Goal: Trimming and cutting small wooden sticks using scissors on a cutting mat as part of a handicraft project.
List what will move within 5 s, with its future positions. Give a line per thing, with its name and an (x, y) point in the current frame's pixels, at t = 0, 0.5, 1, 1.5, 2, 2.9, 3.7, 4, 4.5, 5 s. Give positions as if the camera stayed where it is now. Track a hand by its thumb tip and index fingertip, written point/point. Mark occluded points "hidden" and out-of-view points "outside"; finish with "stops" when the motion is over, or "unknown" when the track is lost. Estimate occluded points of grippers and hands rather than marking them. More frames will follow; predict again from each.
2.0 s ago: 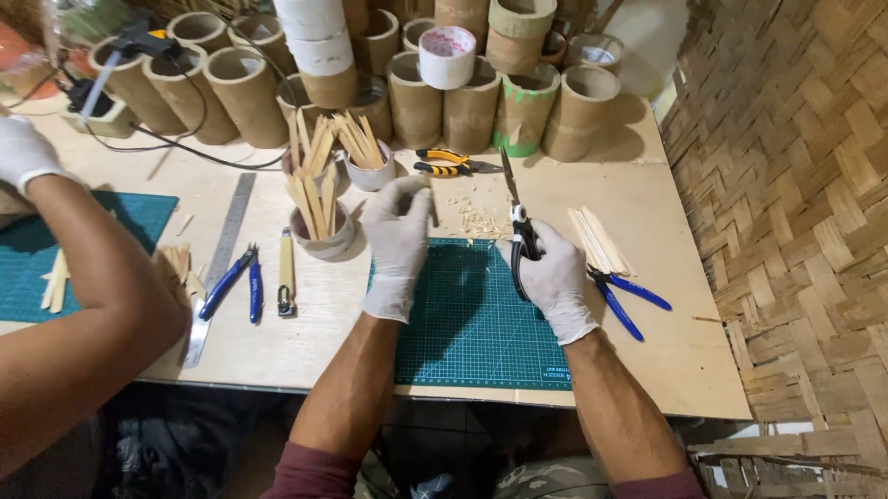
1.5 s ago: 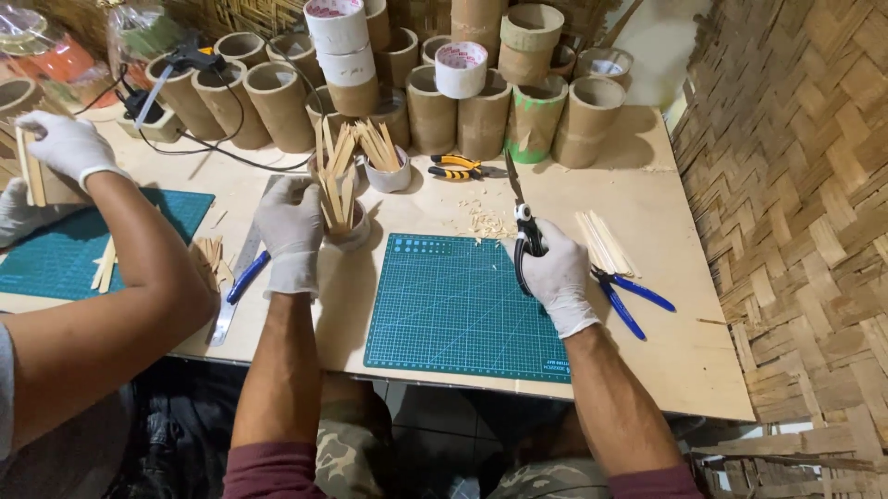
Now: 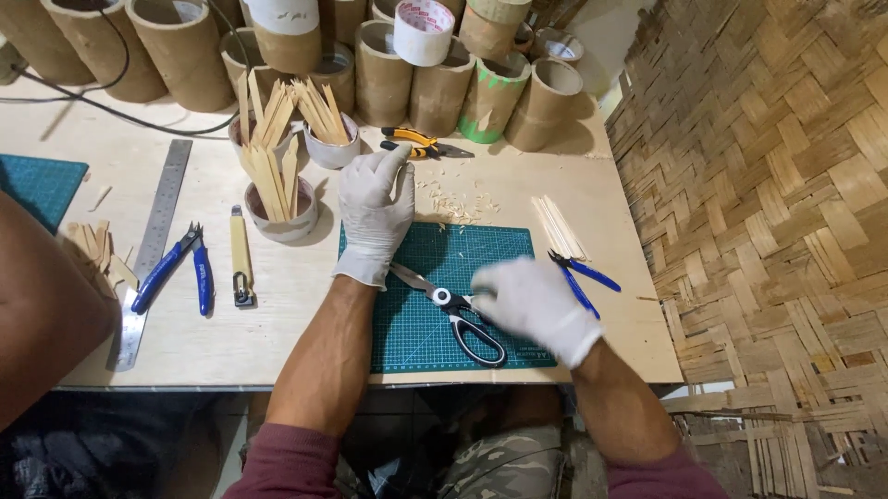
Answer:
left hand: (404, 165)/(409, 151) (404, 168)/(408, 153) (403, 168)/(407, 152) (416, 171)/(418, 157) (429, 179)/(434, 164) (451, 195)/(459, 179) stops
right hand: (477, 302)/(470, 287) (461, 238)/(459, 242) (450, 225)/(446, 213) (568, 225)/(574, 228) (578, 224)/(578, 227) (551, 226)/(553, 219) (544, 225)/(547, 231) (552, 226)/(550, 234) (537, 222)/(536, 231) (561, 200)/(558, 204)

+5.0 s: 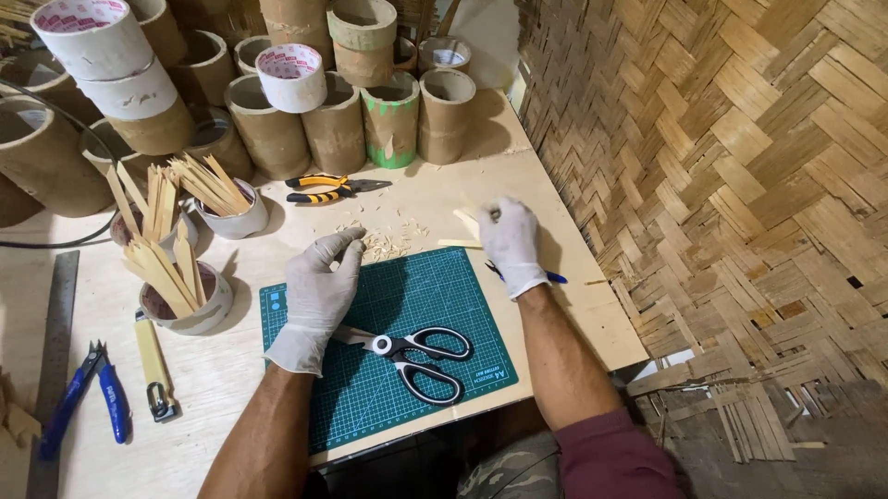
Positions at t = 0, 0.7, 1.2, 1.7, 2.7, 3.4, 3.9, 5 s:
black and white scissors: (393, 349) (393, 349) (393, 349) (393, 349) (397, 342) (438, 187) (453, 188) (384, 261)
flat wooden stick: hidden (471, 229) (463, 211) (396, 267) (326, 234) (363, 214) (412, 247) (357, 268)
left hand: (360, 243)/(362, 228) (358, 243)/(360, 228) (365, 245)/(368, 227) (386, 249)/(383, 246) (304, 214)/(300, 214) (334, 228)/(327, 235) (400, 269)/(399, 248) (360, 238)/(352, 234)
right hand: (483, 212)/(482, 215) (472, 237)/(472, 233) (464, 219)/(460, 208) (398, 270)/(395, 262) (422, 367)/(395, 332) (407, 224)/(420, 205) (428, 231)/(435, 194) (369, 296)/(372, 273)

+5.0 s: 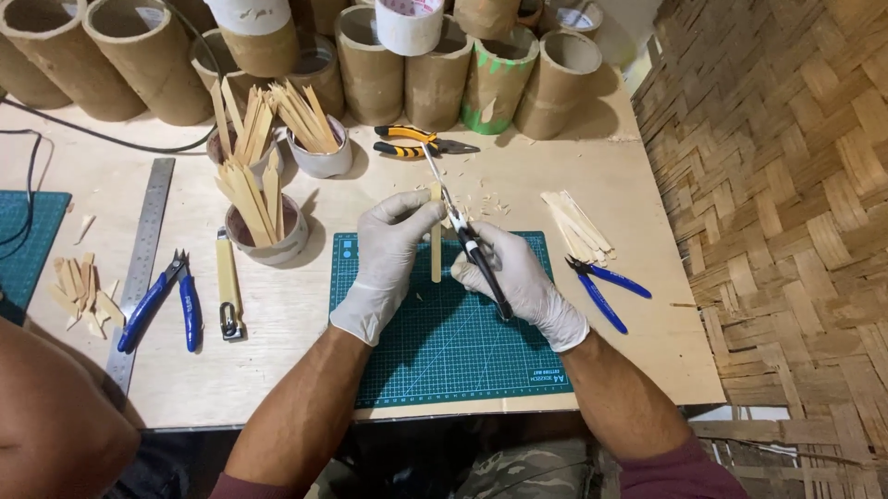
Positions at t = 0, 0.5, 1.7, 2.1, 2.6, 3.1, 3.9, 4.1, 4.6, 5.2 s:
flat wooden stick: (436, 234) (433, 235) (437, 241) (438, 245) (442, 248) (439, 252) (438, 256) (443, 259) (438, 261) (428, 237)
left hand: (447, 204)/(437, 197) (444, 200)/(431, 194) (439, 198)/(435, 200) (441, 201)/(436, 205) (443, 208)/(439, 211) (440, 211)/(438, 213) (441, 214)/(436, 219) (443, 219)/(440, 222) (438, 220)/(431, 226) (434, 198)/(431, 198)
right hand: (446, 268)/(450, 242) (444, 271)/(449, 239) (446, 267)/(449, 237) (445, 270)/(448, 241) (443, 267)/(444, 243) (442, 267)/(446, 253) (443, 269)/(447, 259) (446, 269)/(446, 256) (440, 266)/(451, 271) (443, 260)/(447, 251)

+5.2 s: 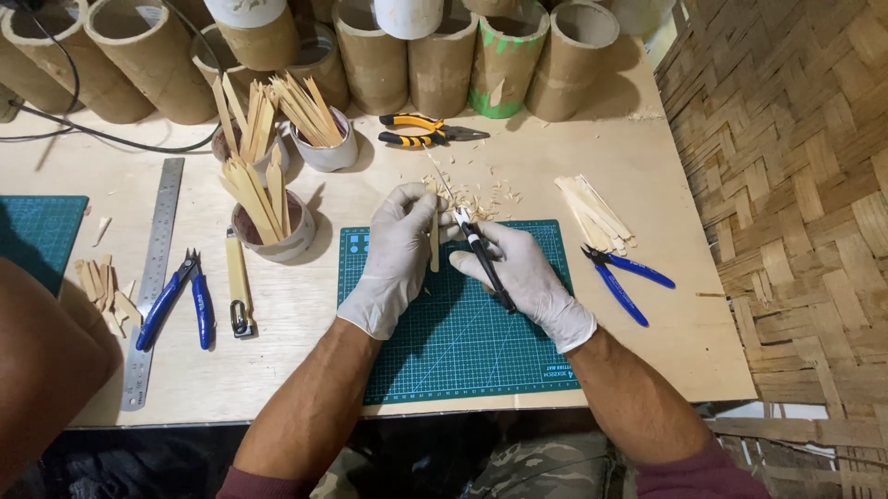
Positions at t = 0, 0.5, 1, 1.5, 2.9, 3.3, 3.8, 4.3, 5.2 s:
flat wooden stick: (434, 233) (444, 230) (441, 231) (441, 232) (452, 243) (454, 247) stops
left hand: (438, 192)/(435, 193) (445, 193)/(438, 191) (444, 194)/(437, 191) (444, 195)/(437, 193) (449, 204)/(451, 211) (449, 205)/(451, 213) (450, 207)/(451, 215) (452, 214)/(455, 221) (449, 216)/(452, 221)
right hand: (448, 258)/(454, 247) (447, 265)/(449, 241) (448, 267)/(449, 244) (450, 269)/(452, 243) (450, 267)/(457, 260) (455, 269)/(457, 258) (451, 268)/(454, 257) (452, 268)/(458, 265) (445, 263)/(459, 272)

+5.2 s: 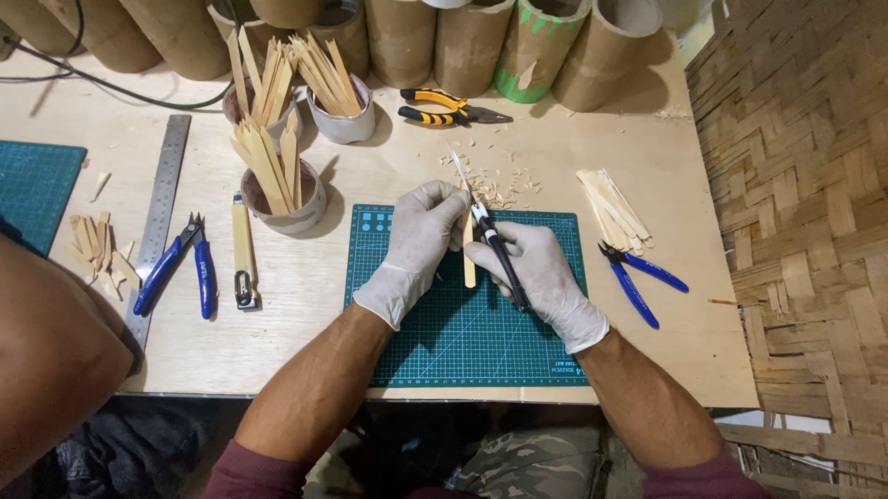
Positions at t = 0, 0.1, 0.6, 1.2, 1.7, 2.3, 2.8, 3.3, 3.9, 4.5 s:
black and white scissors: (483, 222) (485, 220) (526, 188) (538, 181) (556, 165) (615, 181) (622, 179) (635, 176) (535, 181) (507, 212)
flat wooden stick: (468, 238) (467, 235) (471, 196) (261, 137) hidden hidden hidden hidden hidden hidden
flat wooden stick: hidden hidden hidden hidden hidden hidden hidden hidden (507, 226) (476, 207)
left hand: (468, 201)/(471, 206) (467, 195)/(471, 200) (477, 189)/(475, 190) (264, 121)/(265, 117) (291, 143)/(258, 129) (463, 186)/(483, 160) (471, 196)/(489, 173) (511, 209)/(524, 187) (513, 203)/(510, 195) (483, 177)/(474, 168)
right hand: (463, 249)/(476, 259) (462, 244)/(474, 254) (500, 211)/(509, 197) (510, 208)/(522, 186) (540, 189)/(547, 179) (624, 207)/(623, 186) (629, 199)/(629, 184) (637, 196)/(633, 189) (501, 222)/(509, 204) (490, 247)/(491, 222)

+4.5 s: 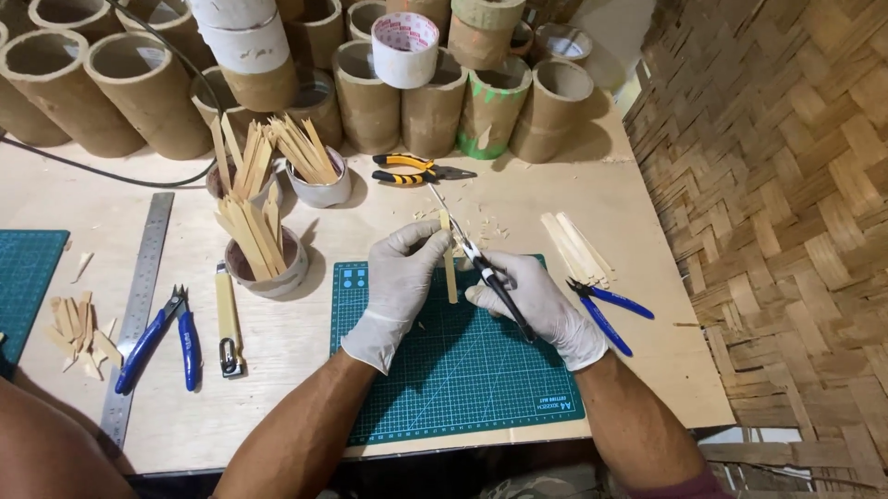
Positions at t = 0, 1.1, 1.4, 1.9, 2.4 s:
flat wooden stick: (448, 258) (447, 267) (453, 276) (455, 280) (444, 267)
left hand: (452, 231)/(444, 222) (443, 231)/(447, 235) (450, 240)/(454, 247) (450, 241)/(453, 250) (442, 225)/(447, 234)
right hand: (465, 295)/(464, 270) (456, 296)/(456, 274) (458, 295)/(457, 281) (458, 293)/(467, 289) (449, 281)/(460, 277)

